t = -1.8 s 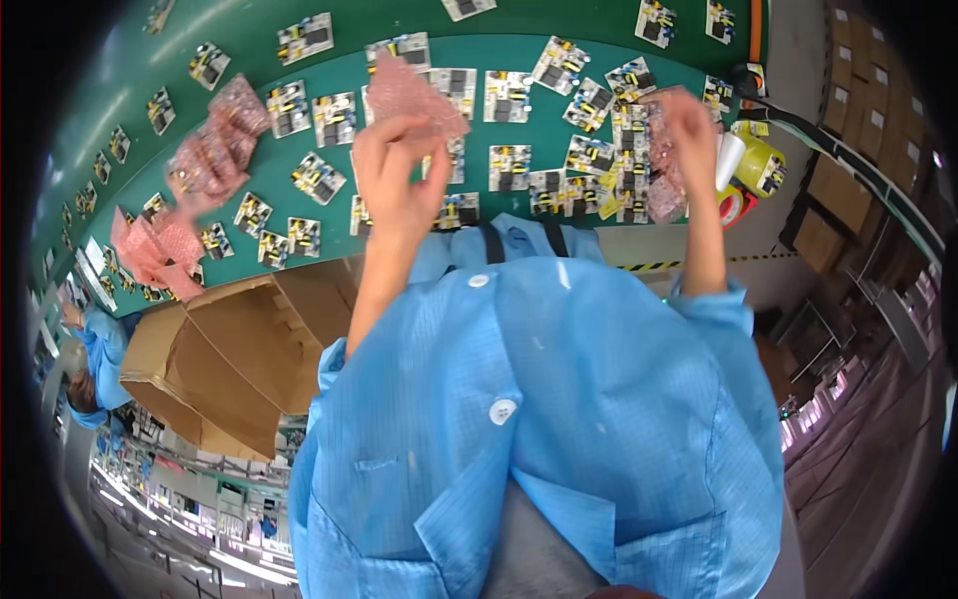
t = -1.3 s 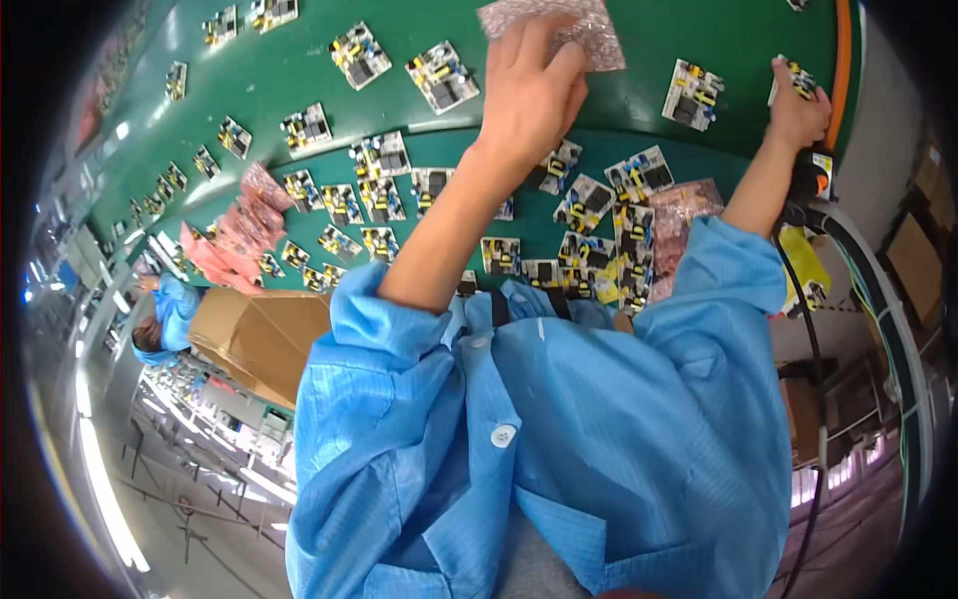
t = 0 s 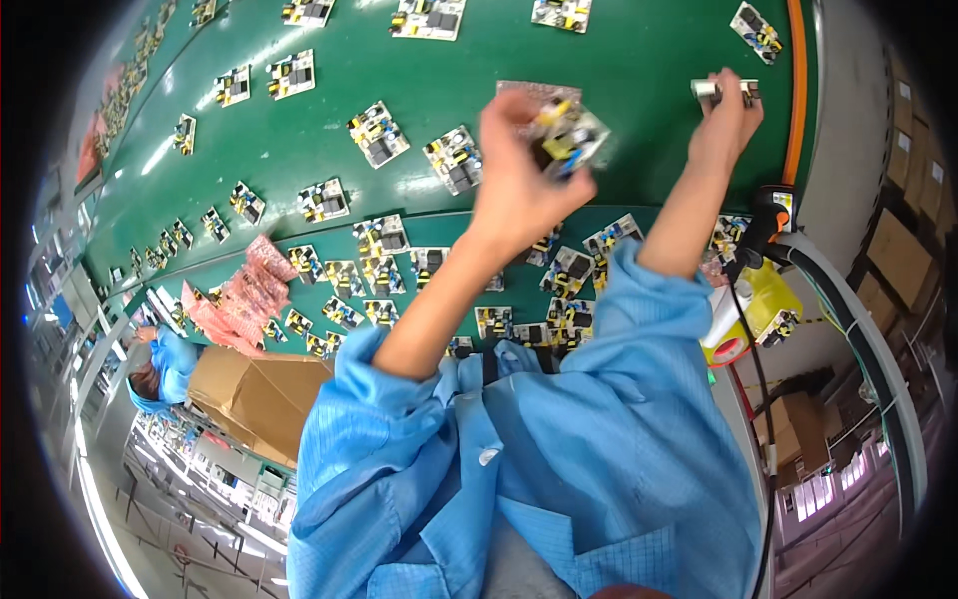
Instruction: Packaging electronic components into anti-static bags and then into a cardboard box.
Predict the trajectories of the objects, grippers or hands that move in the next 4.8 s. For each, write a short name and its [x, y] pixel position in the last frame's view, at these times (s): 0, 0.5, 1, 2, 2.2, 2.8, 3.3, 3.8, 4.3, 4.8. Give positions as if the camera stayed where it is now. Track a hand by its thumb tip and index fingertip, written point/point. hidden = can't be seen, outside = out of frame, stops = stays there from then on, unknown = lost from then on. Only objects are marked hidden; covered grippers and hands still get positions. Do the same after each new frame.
circuit board: [566, 136] [323, 279] [308, 304] [177, 166] hidden hidden hidden hidden hidden hidden
circuit board: [756, 31] [756, 26] [801, 73] [257, 196] [158, 169] hidden hidden hidden hidden hidden
circuit board: hidden hidden hidden hidden hidden hidden hidden [378, 329] [372, 332] [408, 334]
circuit board: hidden hidden hidden hidden hidden hidden hidden [403, 344] [428, 337] [465, 332]
left hand: [577, 170]/[521, 94] [302, 297]/[305, 253] [310, 308]/[279, 309] [194, 165]/[167, 165] [192, 191]/[168, 194] [257, 364]/[255, 363] [329, 353]/[312, 349] [367, 351]/[328, 350] [394, 333]/[358, 322] [432, 327]/[392, 319]
right hand: [720, 73]/[729, 74] [769, 14]/[782, 38] [797, 60]/[796, 68] [257, 216]/[259, 179] [164, 179]/[165, 156] [134, 170]/[146, 148] [289, 193]/[295, 182] [420, 358]/[416, 330] [446, 333]/[437, 325] [493, 327]/[484, 316]

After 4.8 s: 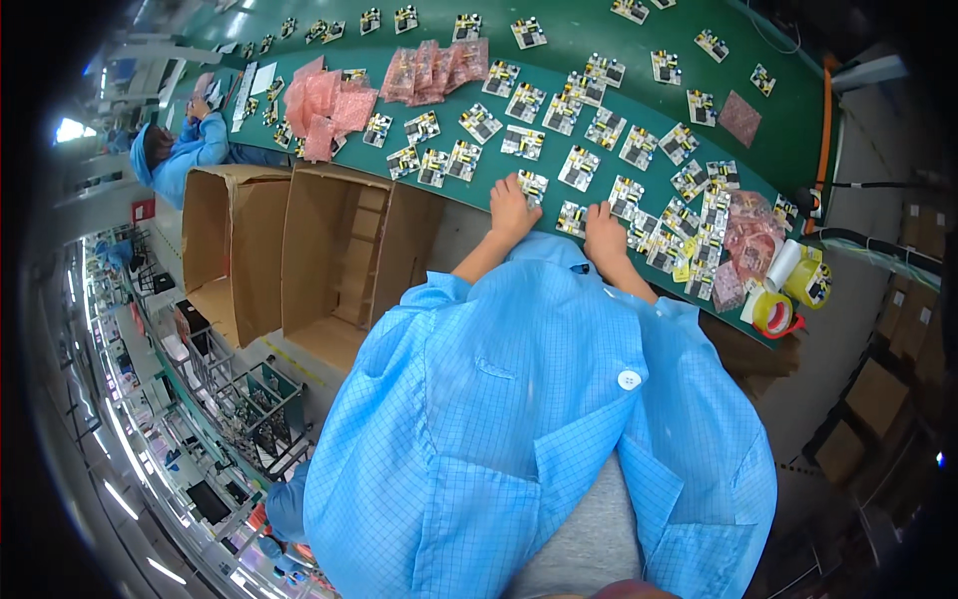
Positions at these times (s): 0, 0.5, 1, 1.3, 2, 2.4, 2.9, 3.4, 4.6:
pink bubble bag: [738, 118] [738, 118] [738, 118] [738, 118] [738, 118] [743, 126] [544, 164] [516, 186] [512, 190]
circuit board: [763, 79] [763, 79] [763, 79] [763, 79] [780, 128] [756, 106] [559, 149] [539, 169] [544, 215]
left hand: [537, 210]/[514, 175] [507, 145]/[493, 129] [535, 106]/[519, 81] [502, 100]/[486, 81] [437, 73]/[410, 58] [534, 90]/[508, 64] [532, 161]/[538, 164] [498, 196]/[500, 193] [505, 192]/[501, 184]
right hand: [594, 233]/[597, 214] [601, 184]/[621, 166] [658, 146]/[685, 126] [684, 140]/[703, 122] [765, 128]/[787, 144] [739, 113]/[743, 112] [540, 167]/[569, 136] [510, 180]/[547, 169] [539, 236]/[561, 217]

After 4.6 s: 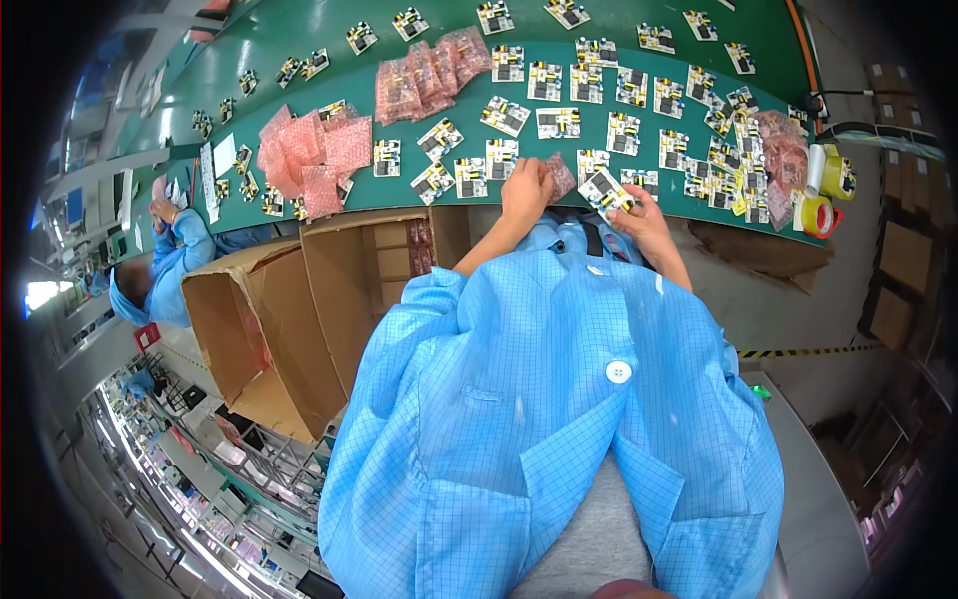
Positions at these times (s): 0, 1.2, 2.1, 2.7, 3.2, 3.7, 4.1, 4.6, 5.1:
pink bubble bag: [555, 177] [548, 174] [559, 167] [579, 126] [616, 109] [641, 138] [615, 143] [556, 101] [480, 98]
circuit board: [605, 192] [590, 173] [602, 173] [636, 106] [671, 120] [687, 129] [664, 131] [590, 87] [487, 87]
left hand: [551, 181]/[543, 174] [560, 180]/[559, 176] [569, 174]/[569, 167] [582, 131]/[578, 125] [612, 114]/[607, 106] [648, 144]/[651, 135] [623, 147]/[624, 136] [564, 111]/[561, 103] [478, 94]/[472, 85]
right hand: [610, 214]/[618, 189] [605, 190]/[612, 171] [617, 176]/[619, 163] [649, 130]/[658, 109] [683, 144]/[684, 113] [696, 140]/[688, 121] [677, 147]/[669, 119] [609, 107]/[609, 85] [514, 105]/[519, 76]

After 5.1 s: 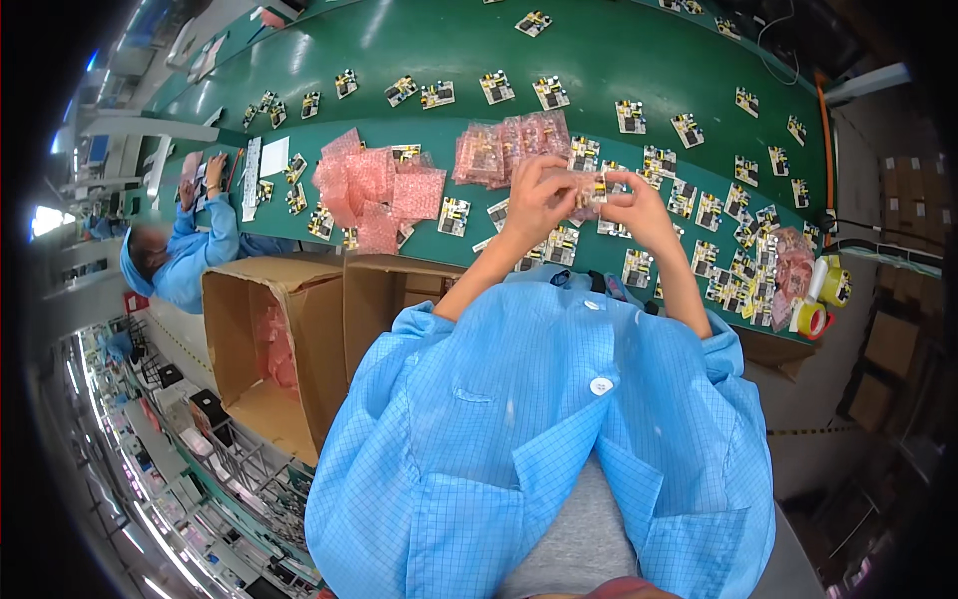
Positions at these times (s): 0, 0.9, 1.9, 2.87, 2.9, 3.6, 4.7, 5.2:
pink bubble bag: [572, 195] [511, 183] [479, 204] [466, 213] [466, 212] [495, 205] [479, 137] [476, 142]
circuit board: [590, 195] [531, 179] [496, 201] [477, 213] [477, 212] [502, 205] [482, 138] [476, 144]
left hand: [572, 192]/[571, 184] [468, 162]/[467, 143] [489, 201]/[514, 188] [480, 212]/[500, 195] [482, 216]/[499, 194] [522, 212]/[521, 193] [503, 158]/[467, 142] [498, 161]/[454, 150]
right hand: [599, 209]/[604, 180] [560, 201]/[572, 172] [535, 215]/[530, 183] [512, 230]/[510, 190] [511, 230]/[510, 188] [528, 223]/[523, 190] [528, 156]/[541, 141] [575, 131]/[586, 122]

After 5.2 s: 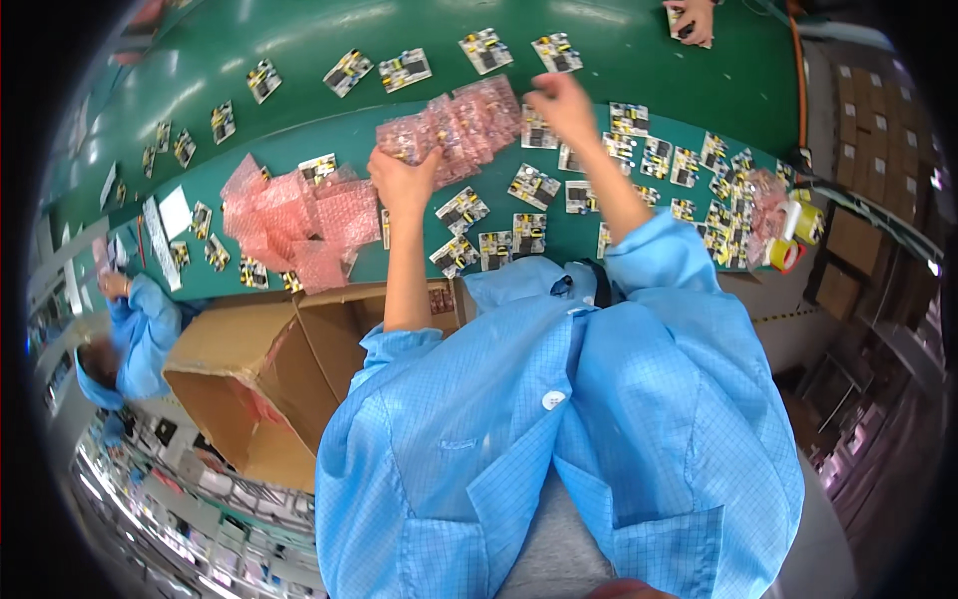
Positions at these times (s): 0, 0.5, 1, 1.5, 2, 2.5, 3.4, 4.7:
circuit board: [557, 52] [559, 44] [507, 38] [599, 241] [611, 249] [515, 257] [307, 119] [289, 144]
circuit board: [485, 51] [485, 51] [500, 48] [586, 247] [576, 245] [576, 245] [576, 245] hidden
circuit board: [404, 69] [404, 69] [429, 65] [349, 160] [346, 116] [363, 132] stops
bunch of circuit boards in pink bags: [446, 132] [446, 132] [446, 132] [446, 132] [446, 132] [446, 132] [446, 132] [424, 177]
left hand: [436, 151]/[378, 148] [402, 128]/[356, 127] [425, 85]/[420, 50] [372, 160]/[342, 156] [365, 122]/[331, 129] [485, 237]/[468, 217] [329, 120]/[295, 114] [421, 184]/[403, 153]
right hand: [526, 96]/[538, 81] [540, 65]/[570, 46] [500, 63]/[538, 32] [571, 253]/[606, 228] [588, 254]/[628, 235] [493, 267]/[530, 215] [568, 207]/[571, 188] [437, 175]/[435, 146]

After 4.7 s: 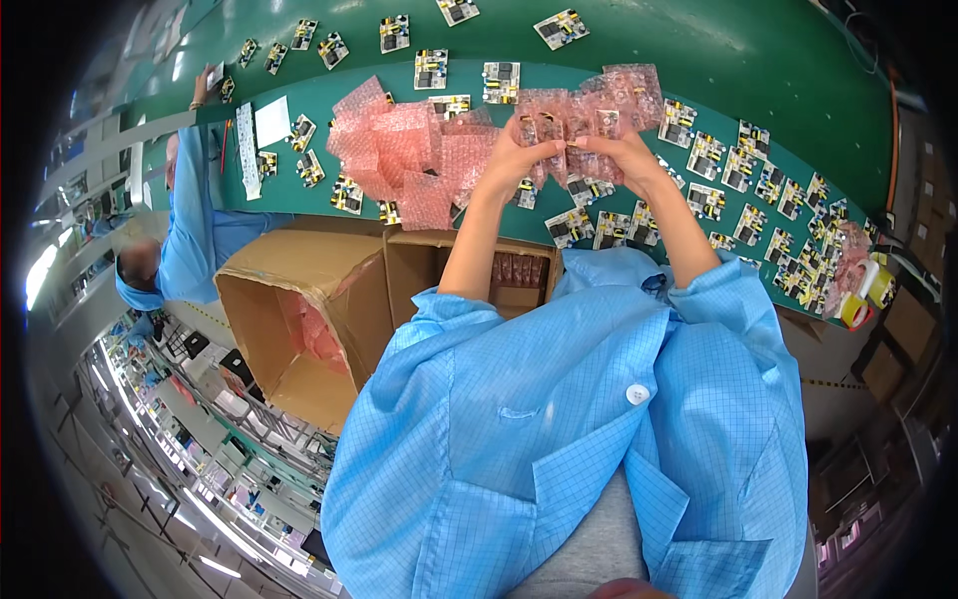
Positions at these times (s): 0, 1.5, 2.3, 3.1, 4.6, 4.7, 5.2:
bunch of circuit boards in pink bags: [569, 135] [640, 322] [624, 382] [505, 337] [521, 270] [509, 265] hidden
small pile of circuit boards in pink bags: [632, 94] [632, 94] [632, 94] [632, 94] [632, 94] [632, 94] [592, 108]
left hand: [562, 143]/[545, 110] [620, 341]/[620, 307] [618, 394]/[612, 361] [492, 339]/[486, 324] [510, 269]/[508, 260] [521, 279]/[520, 272] [562, 118]/[536, 104]
right hand: [583, 137]/[580, 111] [677, 319]/[673, 281] [635, 388]/[626, 359] [506, 328]/[512, 315] [561, 308]/[552, 300] [599, 242]/[591, 231] [649, 102]/[657, 91]

